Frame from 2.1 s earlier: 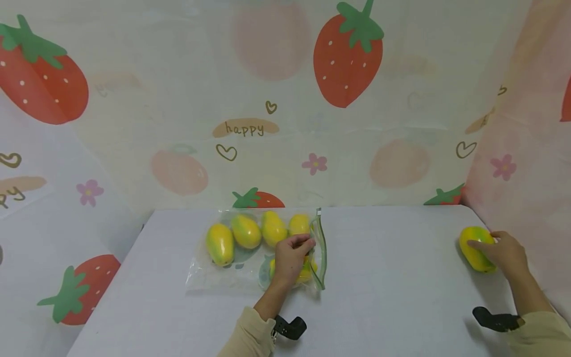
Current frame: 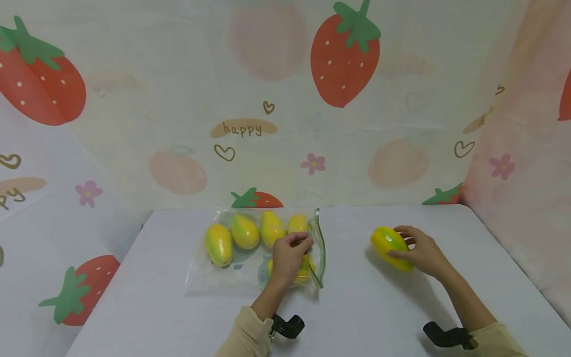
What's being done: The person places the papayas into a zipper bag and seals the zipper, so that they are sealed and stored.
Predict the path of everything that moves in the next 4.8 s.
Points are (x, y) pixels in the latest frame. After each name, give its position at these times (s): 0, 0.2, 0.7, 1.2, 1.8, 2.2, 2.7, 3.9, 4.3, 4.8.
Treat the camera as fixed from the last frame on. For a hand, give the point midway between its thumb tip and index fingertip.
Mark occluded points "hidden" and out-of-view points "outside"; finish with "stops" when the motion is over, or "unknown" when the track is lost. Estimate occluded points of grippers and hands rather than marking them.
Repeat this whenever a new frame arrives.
yellow-green papaya: (392, 249) (384, 250) (366, 250) (351, 255) (331, 262) (326, 264) (326, 262) (315, 265) (308, 268) (289, 269)
right hand: (379, 237) (372, 237) (356, 240) (341, 245) (323, 254) (316, 253) (326, 253) (321, 253) (317, 253) (309, 259)

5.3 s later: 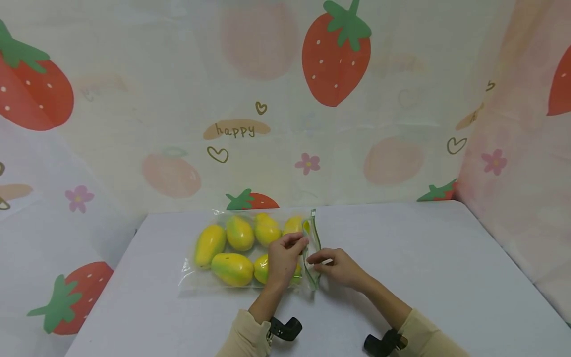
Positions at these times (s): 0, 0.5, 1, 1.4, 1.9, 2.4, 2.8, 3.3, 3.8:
left hand: (301, 232) (302, 231) (302, 232) (303, 232) (304, 233) (306, 235) (311, 242) (313, 261) (316, 250)
right hand: (306, 258) (314, 240) (320, 218) (314, 213) (308, 214) (308, 213) (309, 210) stops

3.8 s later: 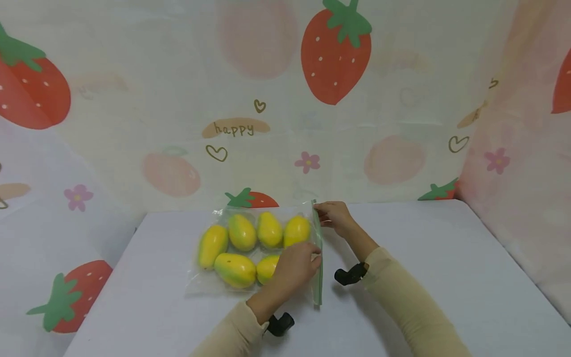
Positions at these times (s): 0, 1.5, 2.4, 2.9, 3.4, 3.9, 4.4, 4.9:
left hand: (315, 250) (305, 191) (306, 199) (304, 199) (302, 196) (296, 192) (291, 191) (296, 194)
right hand: (309, 206) (308, 203) (308, 203) (308, 209) (309, 240) (315, 280) (325, 285) (327, 289)

